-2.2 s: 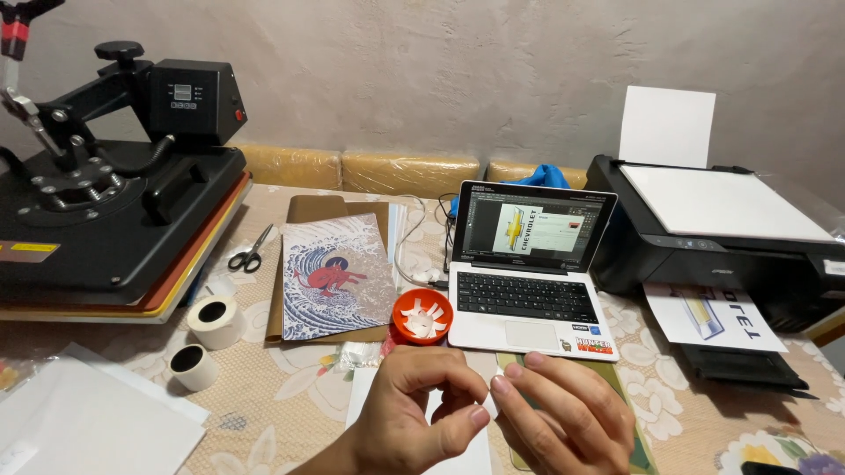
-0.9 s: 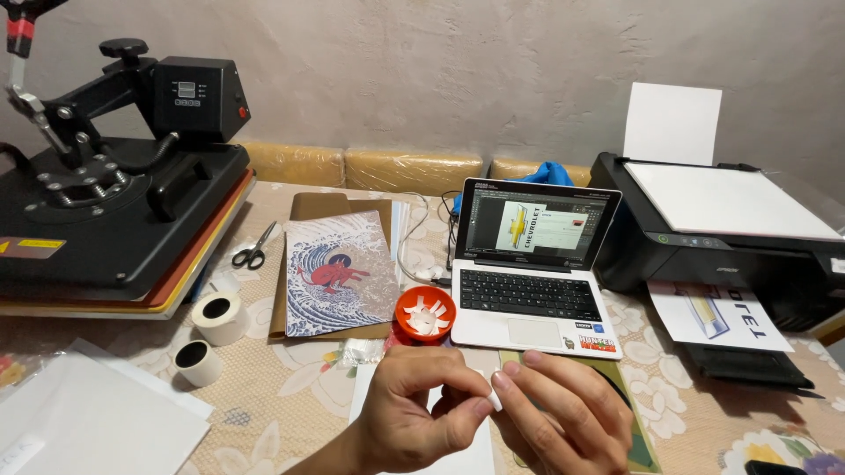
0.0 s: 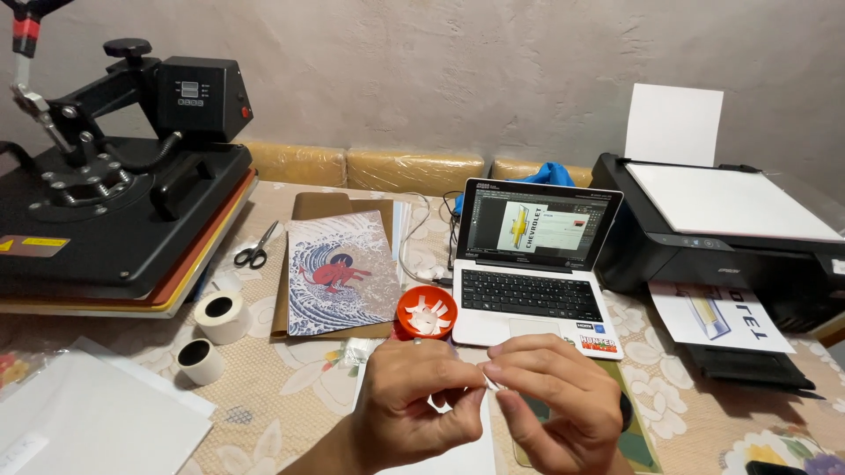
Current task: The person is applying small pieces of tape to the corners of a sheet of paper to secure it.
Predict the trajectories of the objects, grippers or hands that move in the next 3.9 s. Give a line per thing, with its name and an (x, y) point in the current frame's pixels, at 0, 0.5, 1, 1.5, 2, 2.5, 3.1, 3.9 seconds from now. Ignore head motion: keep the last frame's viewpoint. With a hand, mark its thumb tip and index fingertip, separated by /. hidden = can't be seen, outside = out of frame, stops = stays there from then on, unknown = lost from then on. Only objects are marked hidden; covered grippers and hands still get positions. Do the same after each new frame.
small piece of white tape: (491, 384) (494, 384) (533, 355) (488, 424) (518, 397) (526, 398) (606, 430) hidden
white sheet of paper: (428, 441) (428, 441) (428, 441) (428, 441) (428, 441) (440, 447) (478, 443) outside
left hand: (482, 386)/(482, 389) (484, 386)/(488, 384) (425, 280)/(428, 281) (418, 258)/(421, 254) (449, 424)/(444, 373) (450, 416)/(447, 375) (473, 375)/(479, 341) (480, 356)/(526, 354)
right hand: (502, 390)/(491, 367) (499, 393)/(492, 369) (546, 352)/(528, 354) (497, 413)/(483, 427) (527, 386)/(494, 398) (535, 390)/(496, 406) (608, 409)/(523, 380) outside/(534, 394)

